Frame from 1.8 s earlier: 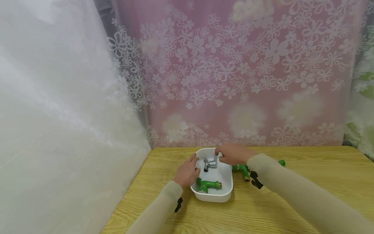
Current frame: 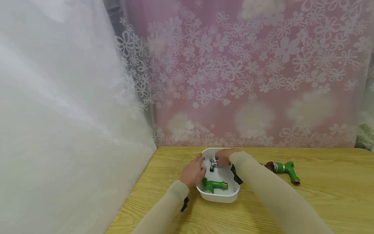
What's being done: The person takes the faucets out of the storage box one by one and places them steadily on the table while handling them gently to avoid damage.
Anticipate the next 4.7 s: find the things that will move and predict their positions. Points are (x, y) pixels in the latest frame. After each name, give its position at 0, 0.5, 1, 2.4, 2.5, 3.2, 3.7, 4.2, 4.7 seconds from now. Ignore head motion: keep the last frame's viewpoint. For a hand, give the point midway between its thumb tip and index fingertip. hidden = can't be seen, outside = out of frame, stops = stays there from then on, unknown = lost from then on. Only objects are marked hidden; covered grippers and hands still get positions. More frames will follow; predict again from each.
silver chrome faucet: (214, 164) (214, 164) (217, 166) (219, 166) (220, 166) (224, 161) (229, 159) (244, 155) (267, 155)
right hand: (221, 165) (223, 166) (227, 167) (221, 162) (221, 162) (223, 157) (228, 156) (244, 154) (266, 154)

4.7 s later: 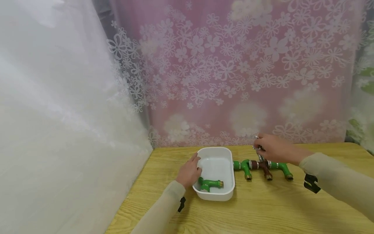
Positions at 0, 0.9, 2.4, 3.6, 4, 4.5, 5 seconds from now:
silver chrome faucet: (259, 152) (284, 154) (311, 172) hidden hidden (295, 166) (299, 166)
right hand: (259, 151) (282, 152) (296, 160) (295, 165) stops

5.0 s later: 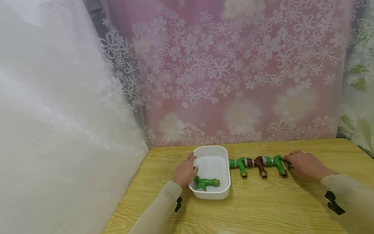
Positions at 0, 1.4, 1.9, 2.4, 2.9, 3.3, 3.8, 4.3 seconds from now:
right hand: (288, 164) (279, 160) (262, 162) (248, 166) (233, 167) (223, 169) (213, 174) (207, 179)

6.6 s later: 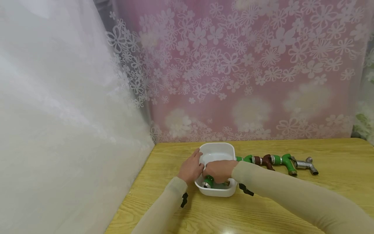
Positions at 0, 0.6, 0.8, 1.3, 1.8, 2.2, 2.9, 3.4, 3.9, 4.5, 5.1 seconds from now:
green faucet with brass tip: (211, 180) (214, 176) (215, 174) (217, 170) (227, 166) (240, 164) (261, 160) (276, 157) (291, 156) (308, 153) (320, 156)
right hand: (214, 181) (216, 178) (218, 177) (220, 172) (230, 168) (241, 166) (260, 161) (275, 158) (288, 157) (305, 155) (319, 157)

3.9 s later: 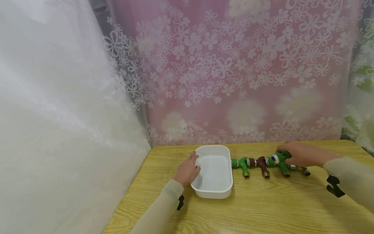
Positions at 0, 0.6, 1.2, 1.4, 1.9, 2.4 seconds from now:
green faucet with brass tip: (283, 157) (300, 154) (311, 156) (314, 157) (320, 159) (320, 161)
right hand: (281, 158) (297, 156) (310, 158) (313, 158) (320, 160) (321, 161)

